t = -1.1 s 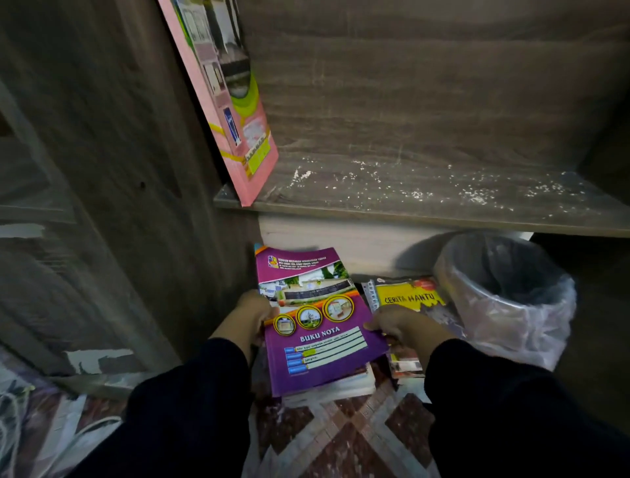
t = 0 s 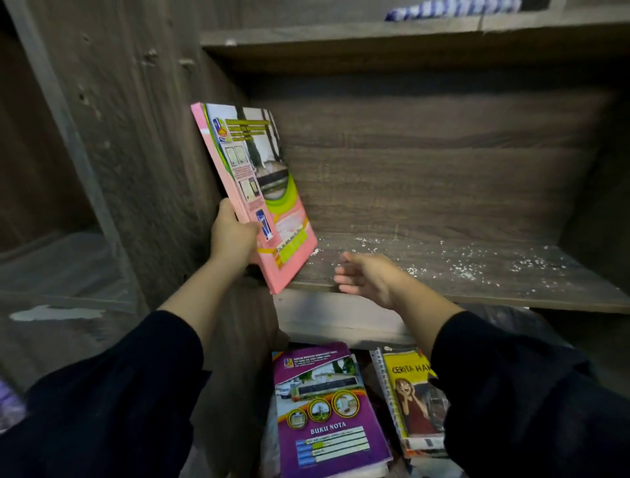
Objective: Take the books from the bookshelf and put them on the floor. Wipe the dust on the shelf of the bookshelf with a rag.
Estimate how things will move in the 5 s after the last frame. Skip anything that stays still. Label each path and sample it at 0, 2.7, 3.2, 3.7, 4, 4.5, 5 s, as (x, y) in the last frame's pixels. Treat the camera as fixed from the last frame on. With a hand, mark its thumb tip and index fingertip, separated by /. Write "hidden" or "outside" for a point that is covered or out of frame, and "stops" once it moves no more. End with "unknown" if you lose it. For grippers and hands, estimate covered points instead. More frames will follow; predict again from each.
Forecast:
pink and green book: (258, 192) (329, 400) (326, 371) stops
blue and white checkered rag: hidden (451, 7) (451, 7) (451, 7) (451, 4) (438, 18) (388, 156)
left hand: (254, 227)/(251, 205) (294, 386)/(303, 392) (338, 218)/(336, 236) outside/(388, 9) (400, 6)/(397, 27) (389, 63)/(389, 14) (357, 176)/(360, 130)
right hand: (342, 256)/(337, 262) (401, 392)/(399, 391) (470, 253)/(466, 254) outside outside/(495, 5) outside (433, 147)/(432, 142)

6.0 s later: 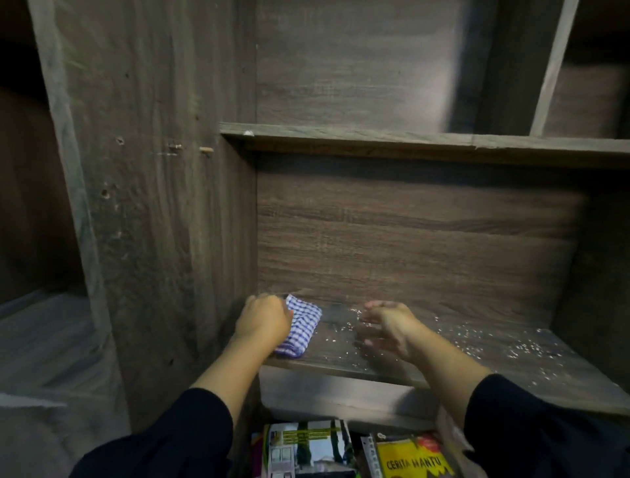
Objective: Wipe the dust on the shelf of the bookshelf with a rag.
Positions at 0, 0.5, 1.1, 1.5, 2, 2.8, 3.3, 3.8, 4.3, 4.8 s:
blue and white checkered rag: (297, 326) (297, 321) (360, 284) (276, 309) (270, 306) (273, 310) (266, 308) (344, 305) (277, 314) (263, 309)
left hand: (290, 307)/(281, 307) (310, 324)/(298, 309) (350, 285)/(360, 283) (288, 309)/(267, 299) (282, 325)/(269, 299) (279, 309)/(275, 302) (280, 310)/(268, 297) (336, 297)/(344, 293) (291, 306)/(282, 302) (281, 309)/(278, 293)
right hand: (367, 312)/(364, 305) (439, 334)/(438, 321) (463, 322)/(463, 311) (463, 320)/(463, 308) (430, 326)/(426, 316) (414, 319)/(411, 312) (409, 321)/(404, 312) (417, 329)/(412, 316) (456, 337)/(452, 322) (420, 330)/(414, 316)

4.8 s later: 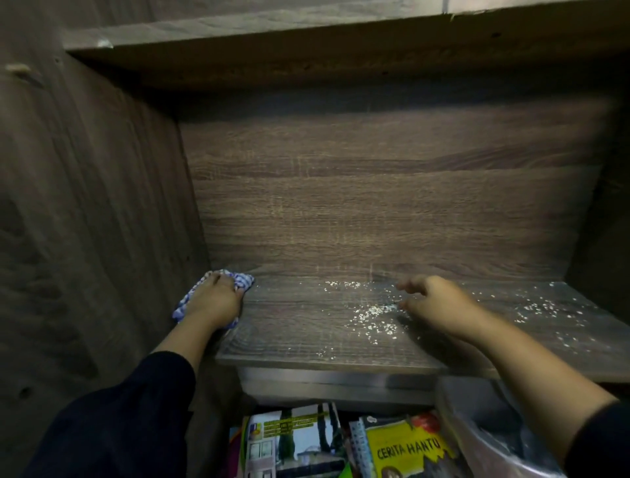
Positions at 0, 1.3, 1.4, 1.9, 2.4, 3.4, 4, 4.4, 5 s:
blue and white checkered rag: (217, 294) (195, 332) (198, 327) (282, 299) (414, 296) (434, 308) (315, 300) (402, 305) (496, 301)
small trash bin with plastic liner: (494, 434) (494, 434) (494, 434) (494, 434) (494, 434) (494, 434) (494, 434) (494, 434) (521, 459)
left hand: (238, 291)/(236, 273) (215, 308)/(230, 312) (230, 307)/(242, 307) (305, 308)/(298, 288) (420, 280)/(427, 269) (443, 306)/(429, 279) (339, 323)/(337, 300) (420, 294)/(410, 274) (506, 265)/(507, 255)
right hand: (402, 300)/(395, 284) (412, 291)/(404, 273) (409, 294)/(400, 276) (437, 298)/(428, 281) (482, 303)/(472, 287) (551, 325)/(532, 305) (541, 341)/(536, 344) (586, 437)/(573, 437) (583, 458)/(553, 447)

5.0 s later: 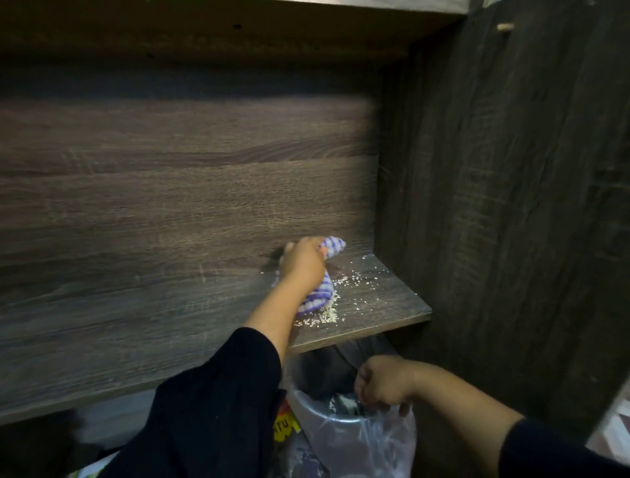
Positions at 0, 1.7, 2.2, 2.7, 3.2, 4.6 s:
blue and white checkered rag: (316, 281) (351, 275) (342, 266) (354, 276) (278, 275) (363, 325)
small trash bin with plastic liner: (349, 412) (351, 413) (362, 402) (356, 406) (354, 404) (361, 410)
left hand: (319, 247)/(323, 238) (366, 254)/(366, 250) (360, 244)/(357, 240) (372, 268)/(382, 258) (301, 248)/(309, 245) (374, 306)/(382, 295)
right hand: (370, 399)/(355, 396) (388, 394)/(390, 389) (389, 372)/(385, 371) (395, 363)/(391, 355) (404, 359)/(406, 357) (420, 363)/(413, 365)

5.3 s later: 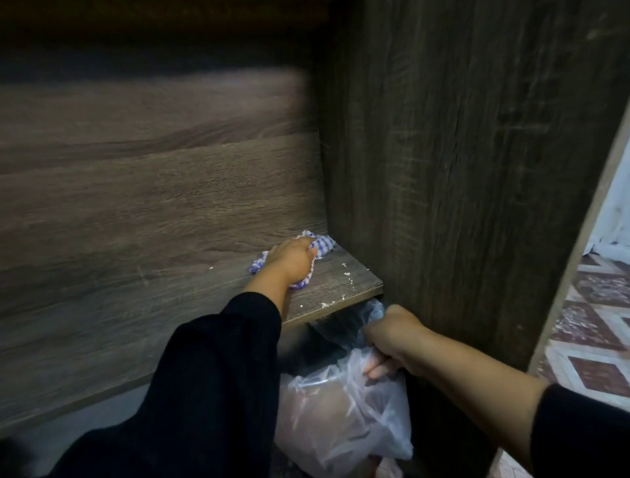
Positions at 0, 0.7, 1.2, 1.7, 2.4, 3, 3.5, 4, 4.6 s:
blue and white checkered rag: (298, 258) (321, 305) (268, 274) (323, 304) (143, 301) (297, 303) (238, 304) (308, 316) (277, 287)
small trash bin with plastic liner: (340, 394) (329, 397) (333, 399) (336, 408) (323, 397) (331, 402) (326, 402) (330, 403) (320, 402)
left hand: (313, 245)/(311, 237) (330, 299)/(349, 285) (285, 259)/(287, 246) (342, 289)/(351, 273) (169, 284)/(170, 279) (314, 281)/(319, 266) (272, 287)/(265, 270) (325, 307)/(339, 288) (267, 226)/(274, 240)
right hand: (371, 337)/(369, 342) (375, 343)/(376, 351) (376, 339)/(375, 351) (381, 348)/(379, 360) (363, 334)/(365, 343) (362, 338)/(365, 344) (370, 337)/(370, 342) (372, 342)/(372, 344) (370, 348)/(368, 359)

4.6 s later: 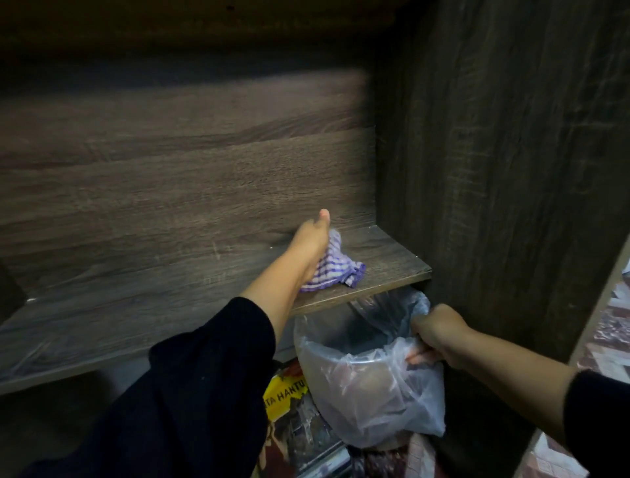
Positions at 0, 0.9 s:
blue and white checkered rag: (333, 266) (371, 243)
left hand: (328, 211)/(331, 224) (388, 246)/(375, 229)
right hand: (416, 327)/(414, 336) (397, 336)/(397, 353)

